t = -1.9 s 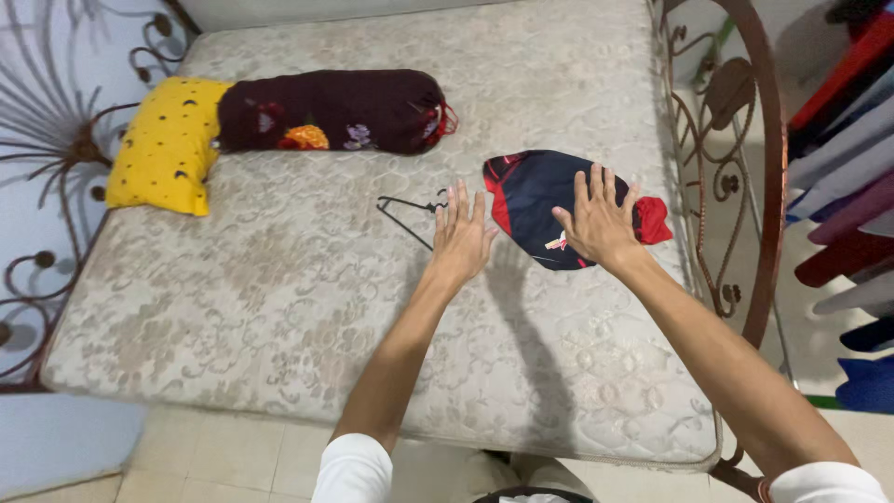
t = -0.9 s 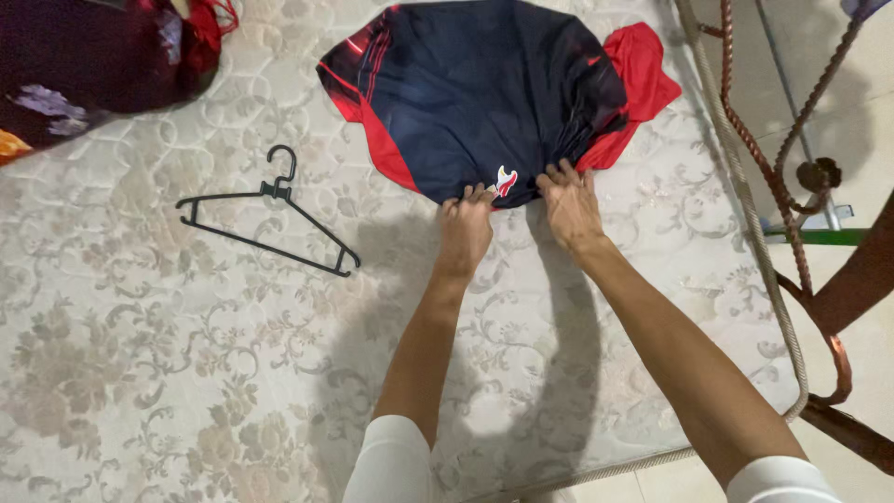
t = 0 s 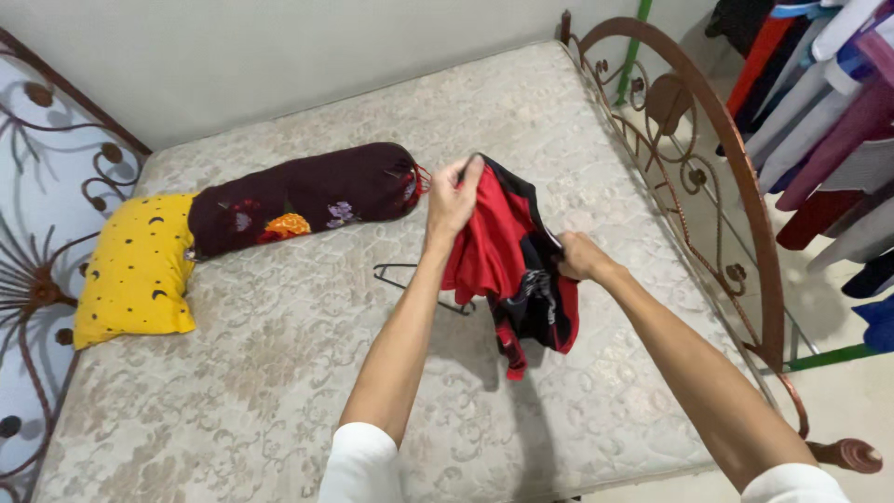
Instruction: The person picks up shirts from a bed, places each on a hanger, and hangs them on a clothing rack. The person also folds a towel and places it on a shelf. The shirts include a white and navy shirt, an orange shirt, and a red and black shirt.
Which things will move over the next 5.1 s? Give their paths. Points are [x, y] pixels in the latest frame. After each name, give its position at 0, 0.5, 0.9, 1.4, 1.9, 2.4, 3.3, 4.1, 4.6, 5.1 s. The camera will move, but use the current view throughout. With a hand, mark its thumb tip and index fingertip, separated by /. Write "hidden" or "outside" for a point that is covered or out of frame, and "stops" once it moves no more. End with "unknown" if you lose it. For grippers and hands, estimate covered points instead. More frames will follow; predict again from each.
red and black shirt: [514, 258] [450, 295] [405, 297] [404, 336] [367, 315] [377, 276] [362, 322] [323, 328] [313, 341] [314, 354]
left hand: [477, 154]/[473, 172] [352, 257]/[312, 223] [248, 226]/[243, 215] [355, 248]/[339, 204] [283, 221]/[293, 194] [197, 228]/[194, 215] [210, 240]/[203, 236] [176, 244]/[170, 235] [171, 238]/[166, 239] [173, 241]/[167, 241]
right hand: [555, 258]/[553, 246] [527, 217]/[524, 215] [471, 228]/[469, 221] [362, 205]/[354, 198] [441, 267]/[441, 251] [454, 199]/[468, 195] [467, 207]/[475, 198] [441, 246]/[439, 221] [415, 257]/[414, 252] [406, 212]/[415, 223]

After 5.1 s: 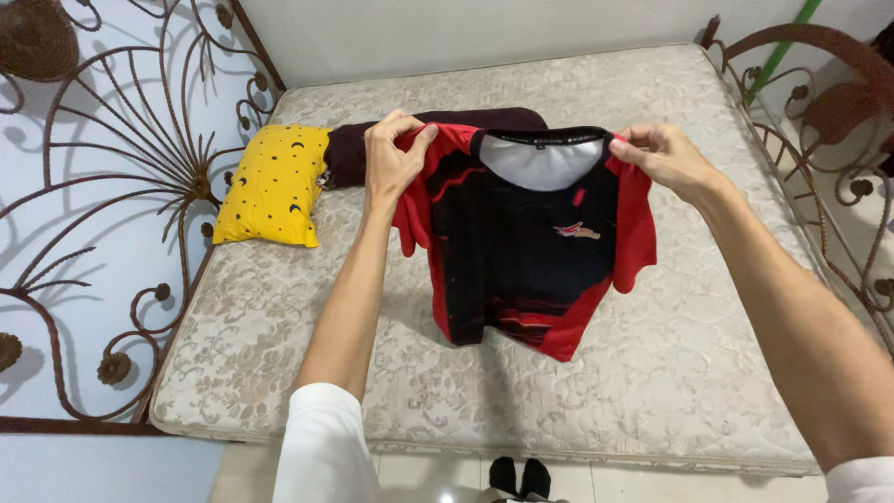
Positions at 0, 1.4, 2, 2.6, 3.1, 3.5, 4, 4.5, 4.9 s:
red and black shirt: [520, 245] [473, 290] [458, 303] [458, 306] [454, 308] [456, 304] [459, 305] [451, 291] [454, 299]
black plastic hanger: hidden hidden [532, 228] [545, 244] [544, 237] [476, 226] [459, 233] [425, 236] [418, 241]
left hand: [434, 127]/[426, 127] [348, 255]/[344, 257] [397, 244]/[389, 232] [433, 276]/[429, 260] [434, 277]/[432, 259] [425, 262]/[421, 255] [416, 266]/[418, 265] [424, 252]/[426, 249] [420, 250]/[411, 244]
right hand: [613, 149]/[613, 163] [536, 204]/[536, 216] [480, 237]/[485, 220] [529, 263]/[541, 237] [521, 247]/[537, 218] [474, 246]/[461, 218] [462, 254]/[444, 227] [434, 259]/[419, 232] [451, 239]/[443, 239]

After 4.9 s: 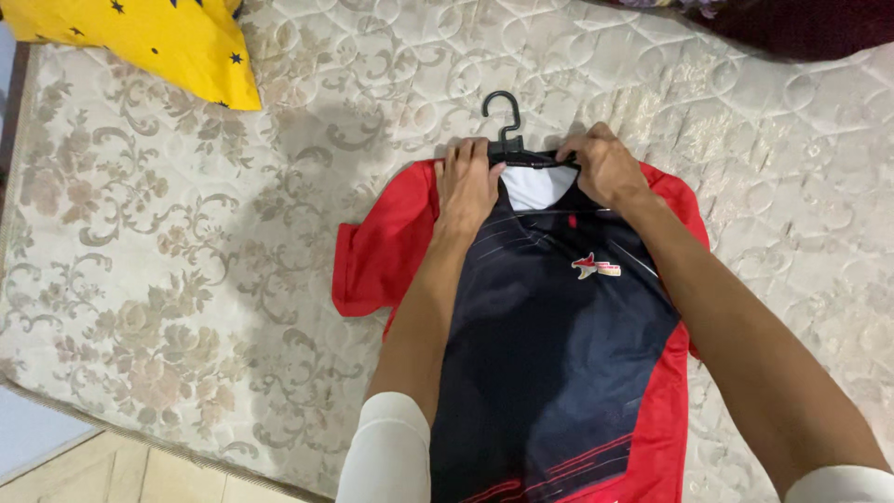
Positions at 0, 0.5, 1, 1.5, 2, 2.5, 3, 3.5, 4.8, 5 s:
red and black shirt: [548, 328] [543, 331] [538, 333] [542, 333] [539, 333] [534, 357] [532, 387] outside hidden hidden
black plastic hanger: [506, 148] [494, 149] [483, 145] [485, 142] [495, 146] [500, 180] [507, 187] hidden hidden hidden
left hand: [501, 166]/[486, 142] [467, 171]/[462, 147] [455, 153]/[447, 142] [459, 149]/[454, 138] [475, 153]/[470, 142] [465, 160]/[466, 159] [476, 172]/[468, 169] [878, 328]/[836, 214] unknown
right hand: [585, 158]/[564, 151] [613, 175]/[605, 163] [597, 191]/[610, 179] [613, 176]/[618, 164] [563, 172]/[555, 159] [571, 184]/[561, 158] [541, 209]/[540, 197] outside unknown

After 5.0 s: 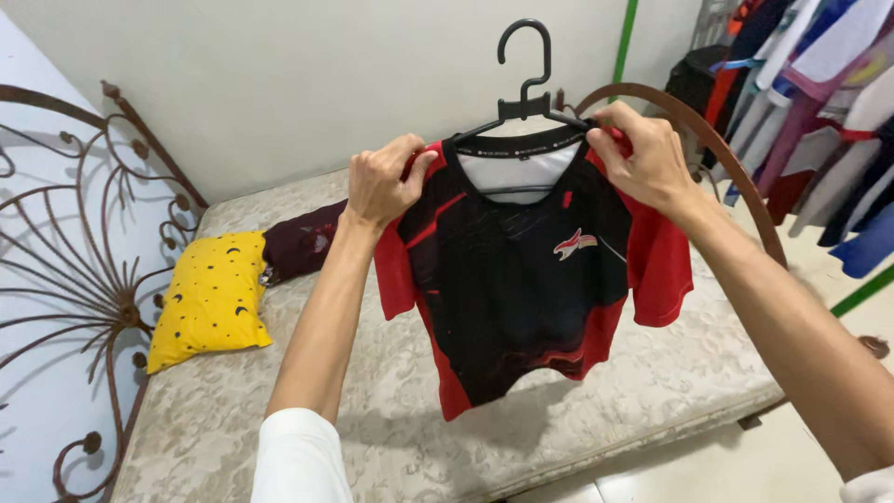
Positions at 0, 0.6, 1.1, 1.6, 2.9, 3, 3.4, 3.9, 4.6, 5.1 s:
red and black shirt: [524, 265] [547, 292] [695, 307] outside outside outside outside outside outside outside
black plastic hanger: [524, 117] [579, 130] [784, 148] outside outside outside outside outside outside outside
left hand: [436, 148]/[420, 151] [469, 166]/[465, 159] [685, 161]/[668, 153] outside outside outside outside outside outside outside
right hand: [590, 133]/[599, 120] [667, 160]/[694, 165] outside outside outside outside outside outside outside outside

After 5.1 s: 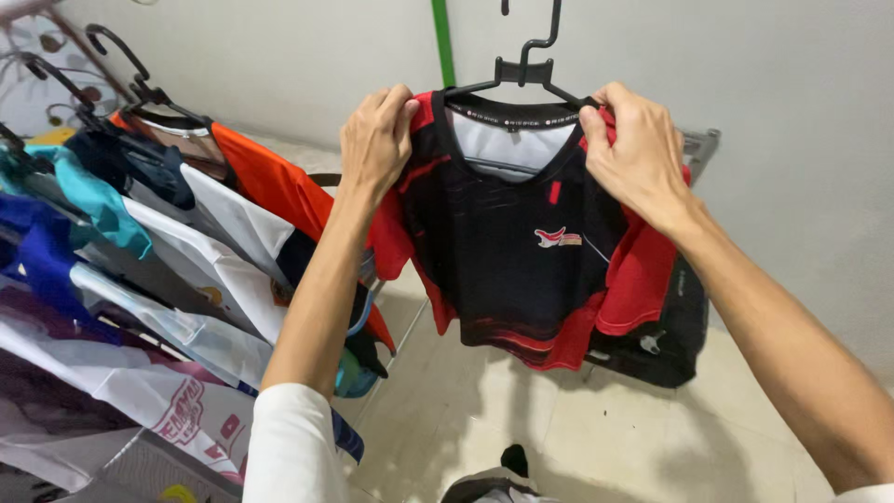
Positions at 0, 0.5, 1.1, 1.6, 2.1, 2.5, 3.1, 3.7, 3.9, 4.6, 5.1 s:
red and black shirt: [520, 235] [597, 68] [639, 52] [583, 78] [562, 75] [560, 93] [581, 71] [581, 71] [581, 71] hidden hidden
black plastic hanger: [522, 78] outside outside outside [406, 1] [408, 25] [414, 11] [414, 11] [414, 11] hidden hidden
left hand: [413, 98]/[407, 102] [429, 25]/[426, 20] [404, 54]/[380, 27] [390, 17]/outside outside [363, 6]/outside [352, 134]/[288, 125] [350, 202]/[293, 169] [375, 219]/[309, 187] [336, 421]/[275, 372] outside
right hand: [589, 100]/[600, 97] [568, 21]/[564, 23] [491, 13]/[483, 17] [429, 24]/[428, 27] [411, 29]/[412, 34] [413, 46]/[412, 45] [459, 53]/[421, 10] [423, 159]/[395, 121] [418, 167]/[389, 119] [400, 307]/[340, 258] outside

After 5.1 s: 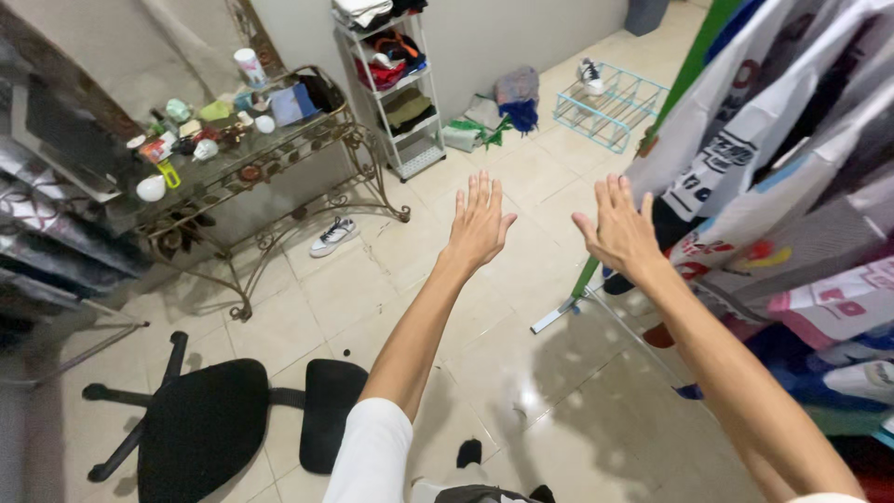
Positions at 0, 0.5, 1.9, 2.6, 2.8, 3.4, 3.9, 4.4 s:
left hand: [513, 218]/[495, 180] [455, 247]/[436, 220] [490, 120]/[481, 100] [447, 101]/[436, 83] [445, 100]/[432, 82] [425, 105]/[411, 90] [419, 139]/[408, 125] [418, 145]/[409, 134]
right hand: [575, 214]/[601, 180] [490, 234]/[513, 205] [509, 109]/[528, 93] [470, 86]/[477, 67] [460, 87]/[465, 68] [433, 94]/[429, 80] [419, 138]/[410, 121] [423, 140]/[418, 137]

